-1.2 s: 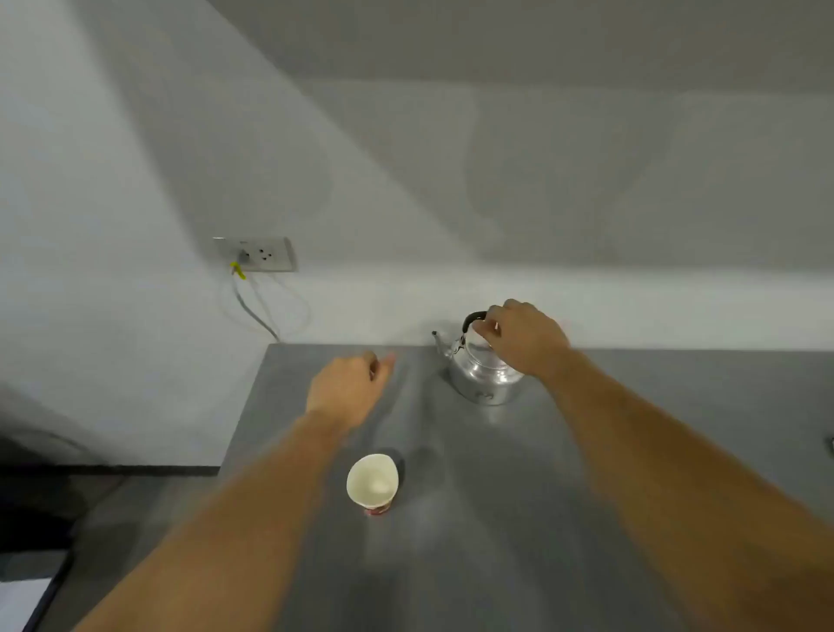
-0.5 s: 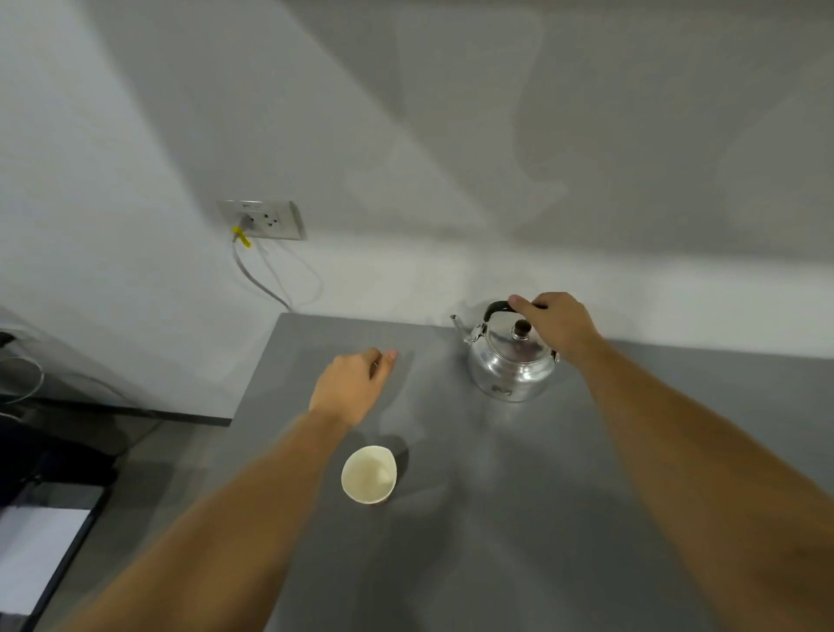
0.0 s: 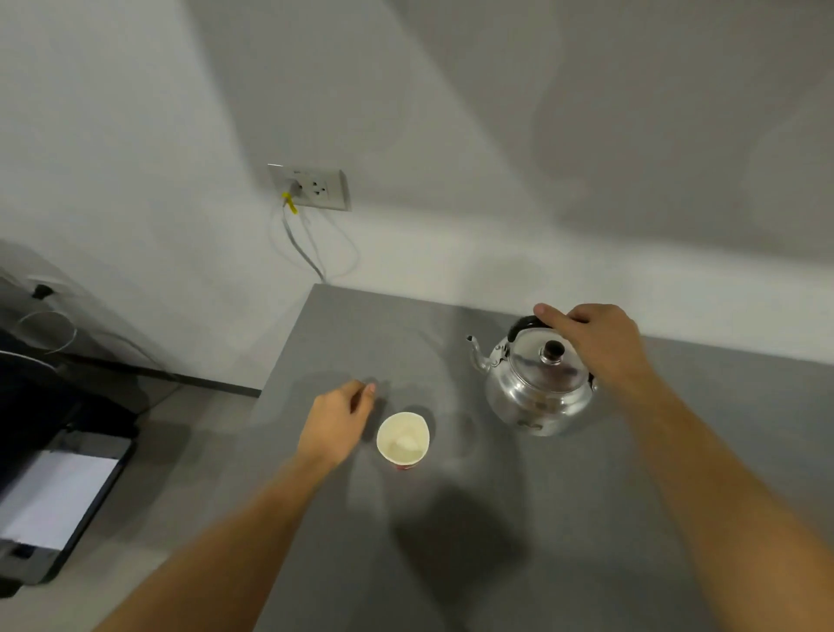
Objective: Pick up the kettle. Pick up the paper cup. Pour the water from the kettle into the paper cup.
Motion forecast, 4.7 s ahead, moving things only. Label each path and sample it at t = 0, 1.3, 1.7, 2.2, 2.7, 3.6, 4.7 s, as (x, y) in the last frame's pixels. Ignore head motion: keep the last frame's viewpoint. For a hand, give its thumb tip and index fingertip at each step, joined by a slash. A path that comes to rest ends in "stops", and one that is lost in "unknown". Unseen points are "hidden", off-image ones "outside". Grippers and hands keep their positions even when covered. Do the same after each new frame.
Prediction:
silver kettle with black handle: (540, 383) (500, 457) (502, 451) (510, 440) stops
left hand: (369, 385)/(363, 410) (422, 471)/(406, 421) stops
right hand: (539, 303)/(566, 344) (432, 389)/(478, 404) (423, 385)/(461, 396) (419, 390)/(452, 401) (418, 392)/(454, 404) (412, 386)/(445, 398) (410, 388)/(445, 399)

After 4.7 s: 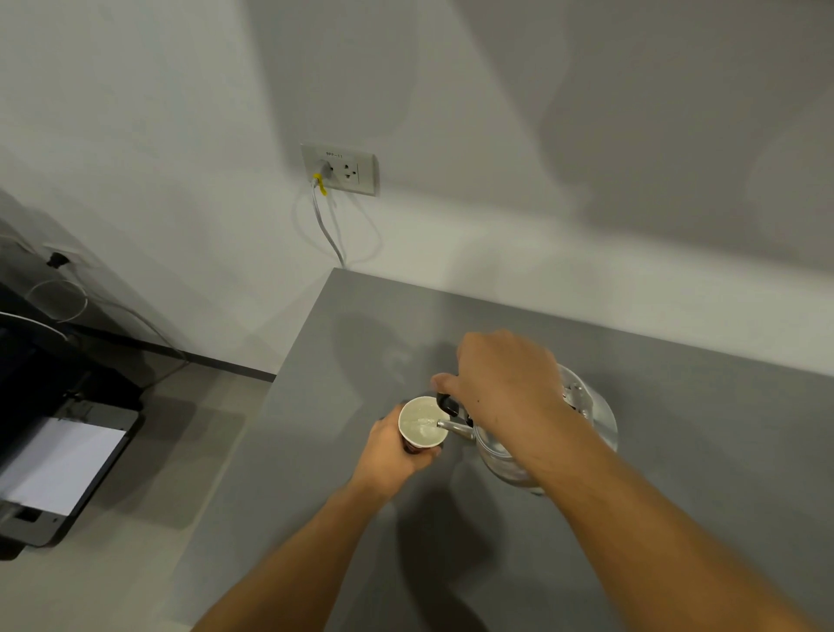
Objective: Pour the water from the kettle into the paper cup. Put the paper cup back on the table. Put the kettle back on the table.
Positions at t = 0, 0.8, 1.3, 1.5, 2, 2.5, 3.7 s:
silver kettle with black handle: (543, 429) (540, 448) (541, 447) (542, 452) (553, 463) (572, 477) (552, 320)
left hand: (444, 451)/(432, 408) (442, 451)/(433, 412) (442, 456)/(433, 418) (442, 454)/(430, 416) (431, 460)/(415, 429) (384, 425)/(398, 411) (447, 326)/(447, 324)
right hand: (440, 371)/(477, 383) (471, 369)/(519, 390) (516, 391)/(549, 416) (523, 399)/(545, 417) (541, 401)/(558, 424) (570, 398)/(600, 433) (565, 252)/(571, 286)

